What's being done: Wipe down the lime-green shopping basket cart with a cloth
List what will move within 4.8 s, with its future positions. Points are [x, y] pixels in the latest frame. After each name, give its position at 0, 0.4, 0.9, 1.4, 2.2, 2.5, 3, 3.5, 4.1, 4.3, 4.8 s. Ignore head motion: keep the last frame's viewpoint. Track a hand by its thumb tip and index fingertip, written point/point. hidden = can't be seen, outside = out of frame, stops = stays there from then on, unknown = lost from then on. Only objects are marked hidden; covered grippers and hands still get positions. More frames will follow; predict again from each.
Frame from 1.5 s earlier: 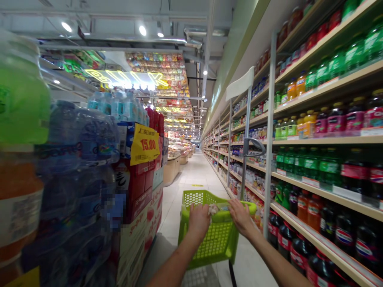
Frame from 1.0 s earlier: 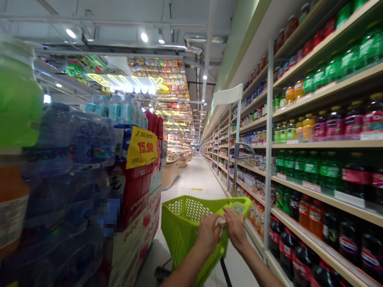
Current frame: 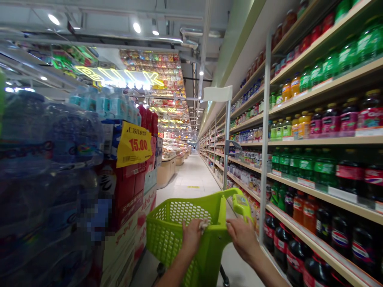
lime-green shopping basket cart: [193, 233] [195, 236] [199, 239] [202, 242] [201, 239] [201, 240] [200, 240] [199, 237] stops
small pale patterned cloth: [203, 226] [198, 225] [195, 228] [167, 231] [188, 238] [168, 235] [175, 232] [181, 231] [198, 229] [211, 223] [241, 209]
left hand: [203, 225]/[208, 222] [199, 228]/[203, 224] [196, 233]/[199, 228] [163, 238]/[167, 230] [179, 246]/[186, 232] [163, 241]/[167, 230] [172, 237]/[175, 227] [177, 237]/[180, 226] [195, 231]/[198, 225] [207, 232]/[209, 224] [181, 256]/[187, 233]
right hand: [228, 223]/[225, 222] [237, 225]/[233, 216] [236, 224]/[233, 218] [226, 238]/[223, 232] [223, 238]/[219, 230] [222, 238]/[219, 230] [221, 237]/[218, 229] [219, 237]/[218, 229] [218, 240]/[213, 222] [208, 246]/[202, 223] [248, 225]/[237, 218]

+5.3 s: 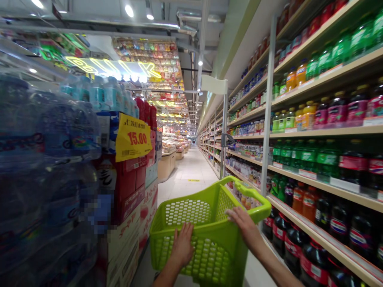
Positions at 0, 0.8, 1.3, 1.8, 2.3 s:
small pale patterned cloth: [229, 214] [255, 207] [247, 212] [235, 224] [203, 244]
left hand: [187, 251]/[192, 225] [185, 252]/[190, 226] [187, 251]/[191, 226] [180, 248]/[184, 225] [164, 257]/[170, 230]
right hand: [238, 221]/[228, 213] [267, 223]/[254, 209] [255, 233]/[244, 222] [245, 241]/[234, 231] [212, 256]/[201, 249]

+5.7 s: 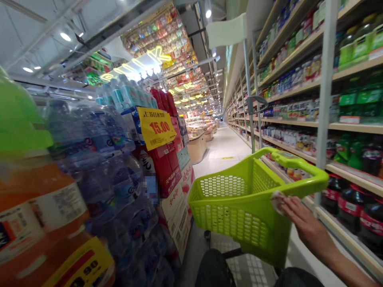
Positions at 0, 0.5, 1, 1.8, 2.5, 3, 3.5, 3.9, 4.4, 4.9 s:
lime-green shopping basket cart: [245, 203] [240, 202] [237, 200] [236, 198] [237, 200] [237, 197] [236, 193] [242, 186] [238, 187] [237, 189]
small pale patterned cloth: [279, 202] [297, 173] [295, 174] [242, 200] [277, 183] [245, 194] [270, 196] [216, 199] [266, 183] [238, 196]
right hand: [301, 211]/[287, 199] [302, 180]/[291, 171] [295, 180]/[284, 172] [248, 200]/[242, 195] [279, 186]/[271, 182] [243, 185]/[239, 184] [275, 183]/[272, 182] stops

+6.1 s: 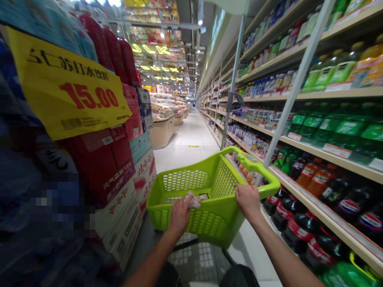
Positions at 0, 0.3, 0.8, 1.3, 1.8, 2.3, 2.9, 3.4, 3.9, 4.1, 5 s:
lime-green shopping basket cart: [200, 198] [202, 198] [202, 196] [204, 196] [207, 194] [205, 192] [205, 190] [207, 190] [210, 190] [210, 190] [203, 189]
small pale patterned cloth: [193, 201] [206, 198] [206, 201] [188, 208] [169, 204] [171, 203] [168, 197] [170, 196] [202, 195] [216, 196] [250, 174]
left hand: [186, 209]/[191, 198] [200, 202]/[203, 194] [202, 207]/[207, 203] [191, 208]/[190, 198] [167, 202]/[171, 193] [170, 198]/[173, 192] [168, 203]/[173, 195] [167, 200]/[171, 193] [197, 192]/[197, 185] [210, 205]/[212, 196] [185, 205]/[186, 198]
right hand: [238, 190]/[235, 186] [239, 190]/[236, 186] [215, 195]/[215, 194] [211, 198]/[214, 196] [214, 196]/[216, 195] [212, 197]/[215, 196] [212, 198]/[215, 197] [214, 198]/[216, 197] [210, 203]/[206, 195] [212, 198]/[216, 187] [255, 178]/[250, 170]

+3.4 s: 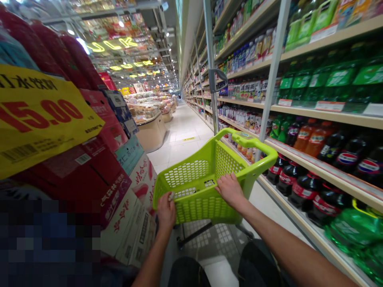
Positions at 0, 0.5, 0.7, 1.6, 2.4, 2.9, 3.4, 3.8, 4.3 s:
lime-green shopping basket cart: [206, 182] [207, 183] [207, 183] [201, 182] [212, 177] [216, 172] [218, 172] [222, 170] [223, 167]
small pale patterned cloth: [171, 197] [202, 188] [217, 186] [247, 153] [236, 169] [228, 180] [237, 188] [232, 196] [224, 200]
left hand: [170, 202]/[173, 194] [196, 187]/[195, 179] [212, 197]/[213, 186] [190, 201]/[189, 194] [198, 206]/[195, 194] [209, 210]/[208, 200] [216, 203]/[213, 197] [213, 210]/[214, 197] [210, 209]/[214, 196]
right hand: [216, 187]/[218, 185] [211, 195]/[207, 187] [213, 189]/[214, 176] [253, 156]/[246, 149] [237, 172]/[230, 167] [232, 184]/[223, 177] [240, 192]/[233, 183] [240, 201]/[230, 190] [233, 204]/[223, 194]

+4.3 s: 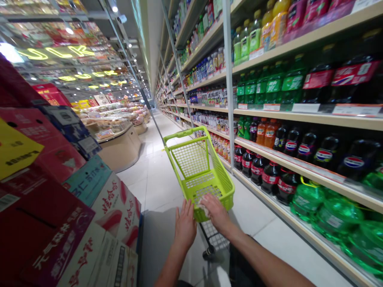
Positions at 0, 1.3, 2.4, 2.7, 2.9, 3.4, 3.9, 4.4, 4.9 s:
small pale patterned cloth: [205, 206] [224, 241] [215, 263] [217, 241] [216, 225] [209, 205] [215, 197] [209, 200] [209, 200]
left hand: [192, 220]/[195, 204] [218, 241]/[216, 222] outside/[192, 272] [202, 236]/[199, 246] [222, 240]/[219, 224] [196, 219]/[197, 200] [197, 224]/[200, 203] [195, 225]/[196, 204] [198, 227]/[197, 203]
right hand: [213, 208]/[202, 201] [219, 223]/[216, 221] [243, 237]/[239, 238] [232, 225]/[234, 230] [220, 225]/[216, 218] [208, 207]/[201, 203] [212, 211]/[206, 195] [210, 207]/[201, 198] [218, 208]/[209, 201]

